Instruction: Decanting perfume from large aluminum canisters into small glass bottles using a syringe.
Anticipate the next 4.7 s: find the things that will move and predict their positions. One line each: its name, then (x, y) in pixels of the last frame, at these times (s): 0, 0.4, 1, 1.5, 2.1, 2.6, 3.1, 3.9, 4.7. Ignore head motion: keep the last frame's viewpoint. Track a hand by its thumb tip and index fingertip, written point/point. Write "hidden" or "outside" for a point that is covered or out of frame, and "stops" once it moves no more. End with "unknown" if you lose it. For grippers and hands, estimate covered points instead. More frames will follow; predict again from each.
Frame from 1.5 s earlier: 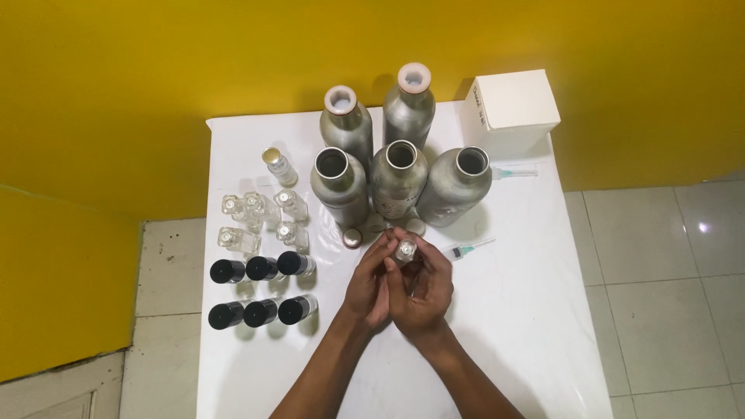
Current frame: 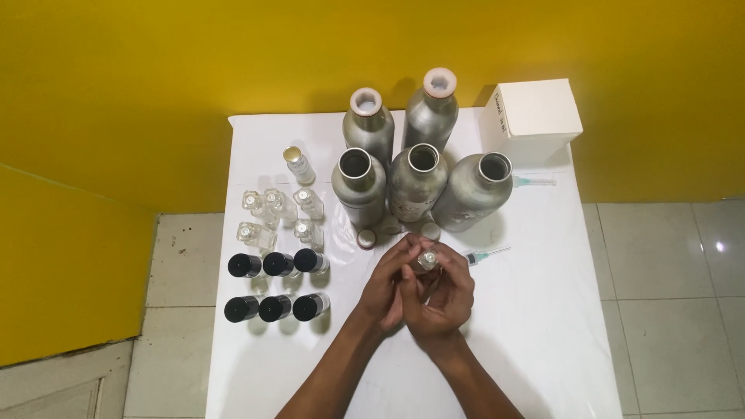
small glass bottle with shiny cap: (426, 262) (421, 262) (413, 259) (412, 256) (424, 261) (415, 262) (419, 260) (429, 260) (417, 253)
right hand: (407, 269)/(439, 255) (403, 268)/(433, 252) (397, 265)/(421, 257) (401, 269)/(416, 264) (409, 271)/(429, 233) (401, 274)/(425, 254) (406, 272)/(420, 268) (409, 269)/(449, 242) (402, 261)/(426, 252)

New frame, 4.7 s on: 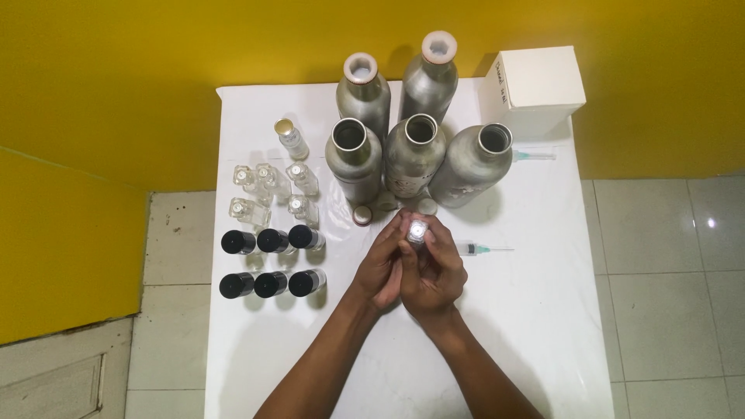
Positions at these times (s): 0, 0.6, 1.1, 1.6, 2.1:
right hand: (401, 241)/(426, 232) (407, 242)/(433, 230) (400, 244)/(428, 226) (399, 243)/(422, 242) (402, 242)/(386, 254)

